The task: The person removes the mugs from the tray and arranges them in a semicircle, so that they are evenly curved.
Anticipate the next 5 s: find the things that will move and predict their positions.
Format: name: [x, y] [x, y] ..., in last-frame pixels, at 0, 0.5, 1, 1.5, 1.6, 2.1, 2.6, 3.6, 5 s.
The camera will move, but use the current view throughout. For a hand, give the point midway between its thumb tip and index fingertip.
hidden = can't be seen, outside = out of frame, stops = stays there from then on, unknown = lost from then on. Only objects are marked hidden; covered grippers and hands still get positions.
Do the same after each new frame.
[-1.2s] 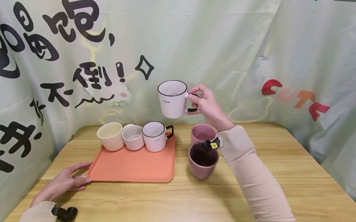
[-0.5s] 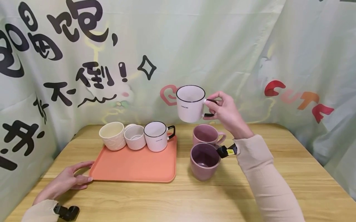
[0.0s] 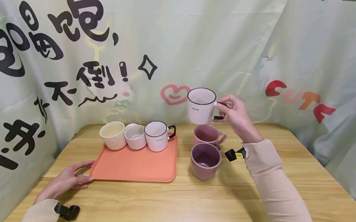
white mug with black rim and handle: [201, 106] [210, 106] [218, 108] [223, 111] [224, 111] [224, 115] [224, 118] [220, 128] [220, 129]
right hand: [220, 104] [229, 106] [237, 108] [242, 111] [243, 111] [243, 115] [243, 119] [237, 129] [235, 132]

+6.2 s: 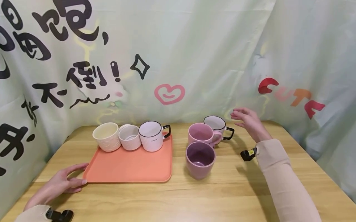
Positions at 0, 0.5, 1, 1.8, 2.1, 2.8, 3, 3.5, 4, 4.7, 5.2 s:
right hand: [237, 111] [227, 104] [217, 99] [200, 96] [192, 97] [178, 101] [175, 104] [169, 107] [163, 111] [159, 125] [162, 130]

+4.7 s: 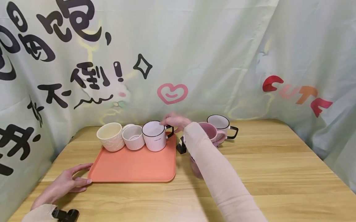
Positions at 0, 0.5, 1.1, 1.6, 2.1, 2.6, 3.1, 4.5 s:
white mug with black rim and handle: [155, 136] [154, 136] [153, 138] [155, 134] [157, 124] [161, 116] [167, 112] [190, 108]
right hand: [162, 125] [165, 130] [165, 136] [166, 129] [170, 119] [175, 112] [182, 109] [206, 106]

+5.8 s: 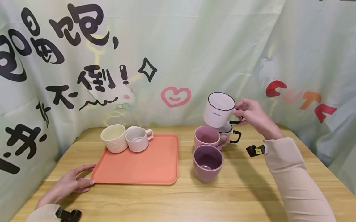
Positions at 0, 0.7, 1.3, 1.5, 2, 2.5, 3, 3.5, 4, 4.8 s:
white mug with black rim and handle: [219, 110] [237, 112] [249, 114] [250, 117] [249, 122] [244, 127] [240, 129] stops
right hand: [236, 110] [255, 115] [267, 118] [267, 120] [265, 125] [258, 130] [253, 133] [253, 134] [253, 133] [256, 107]

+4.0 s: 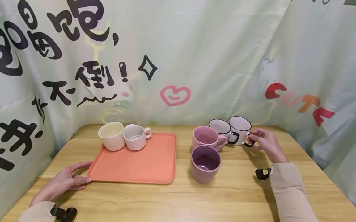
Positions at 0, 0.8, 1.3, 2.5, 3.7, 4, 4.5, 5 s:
right hand: [252, 135] [255, 109] [224, 98] [184, 99] [159, 112] [154, 115] [150, 121] [150, 122]

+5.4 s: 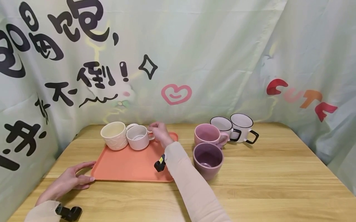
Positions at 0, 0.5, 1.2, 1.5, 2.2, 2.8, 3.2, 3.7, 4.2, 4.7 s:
small white ribbed mug: [137, 138] [137, 139] [137, 139] [137, 139] [139, 131] [143, 120] [147, 114] [158, 110] [172, 106] [185, 108]
right hand: [150, 128] [147, 138] [146, 138] [147, 140] [150, 131] [155, 120] [161, 114] [173, 109] [188, 106] [201, 109]

